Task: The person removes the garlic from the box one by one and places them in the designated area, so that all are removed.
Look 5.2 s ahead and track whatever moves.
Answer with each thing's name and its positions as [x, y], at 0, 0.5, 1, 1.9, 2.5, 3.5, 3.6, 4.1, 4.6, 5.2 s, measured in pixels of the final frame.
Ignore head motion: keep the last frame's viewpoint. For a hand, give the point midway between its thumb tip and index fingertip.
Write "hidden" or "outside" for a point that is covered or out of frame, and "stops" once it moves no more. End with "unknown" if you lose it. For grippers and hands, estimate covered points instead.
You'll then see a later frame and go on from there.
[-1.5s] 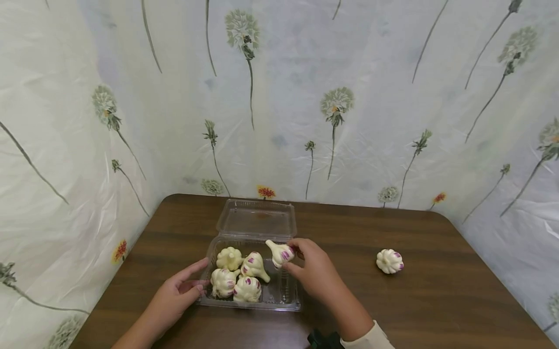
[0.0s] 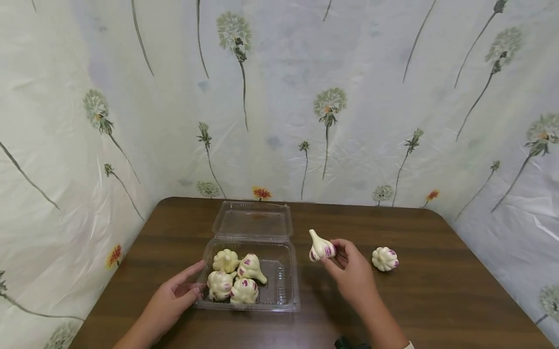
white garlic bulb with purple streaks: [321, 249] [341, 247] [360, 249] [394, 253] [412, 259] [408, 268] stops
right hand: [335, 247] [354, 246] [372, 246] [403, 249] [423, 253] [420, 258] [420, 258] [421, 258] [423, 256] [425, 256]

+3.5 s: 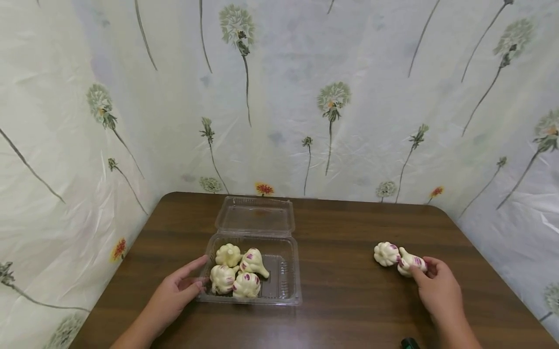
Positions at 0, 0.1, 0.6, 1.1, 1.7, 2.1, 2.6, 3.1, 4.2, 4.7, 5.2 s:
right hand: [423, 255] [424, 255] [424, 255] [426, 253] [428, 253] [427, 247] [393, 250] [351, 261] [308, 277] [296, 274] [286, 268]

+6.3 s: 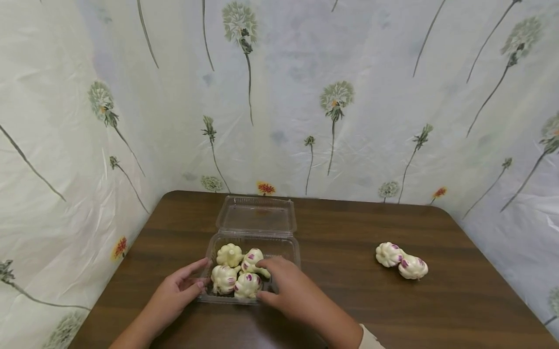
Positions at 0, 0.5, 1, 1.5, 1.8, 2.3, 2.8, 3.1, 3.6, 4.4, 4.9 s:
white garlic bulb with purple spot: [248, 285] [248, 285] [248, 285] [246, 286] [245, 287] [246, 287] [250, 283] [252, 280] [255, 276] [266, 263] [280, 254]
right hand: [267, 275] [262, 275] [260, 279] [258, 281] [256, 282] [258, 282] [264, 278] [266, 275] [268, 271] [278, 259] [291, 251]

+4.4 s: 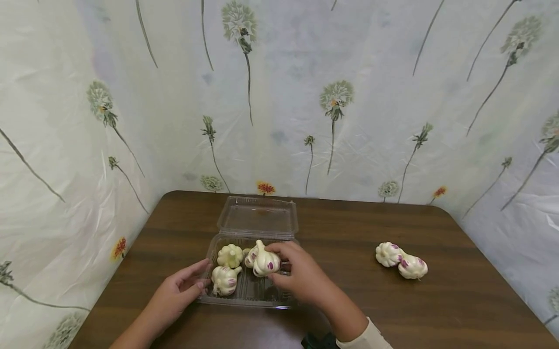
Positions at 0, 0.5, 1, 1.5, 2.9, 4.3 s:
white garlic bulb with purple spot: [266, 263] [280, 254] [296, 256] [319, 257] [374, 262] [415, 268]
right hand: [278, 259] [291, 251] [307, 253] [329, 254] [382, 258] [421, 263]

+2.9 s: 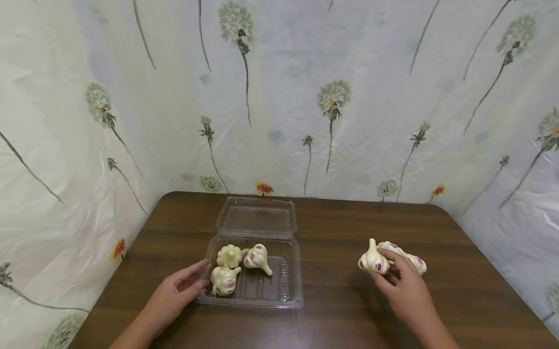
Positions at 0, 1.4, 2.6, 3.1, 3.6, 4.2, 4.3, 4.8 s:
white garlic bulb with purple spot: [373, 261] [414, 266] [436, 275] stops
right hand: [380, 257] [419, 261] [443, 267] [444, 267] [445, 265] [444, 263] [442, 262] [445, 259]

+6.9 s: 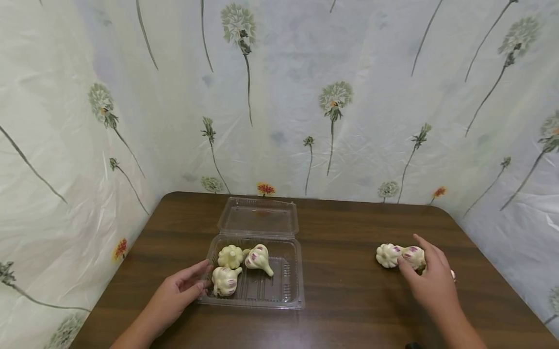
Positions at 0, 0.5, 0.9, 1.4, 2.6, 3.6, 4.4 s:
right hand: [413, 241] [370, 243] [350, 247] [328, 258] [281, 266] [254, 270] [244, 272]

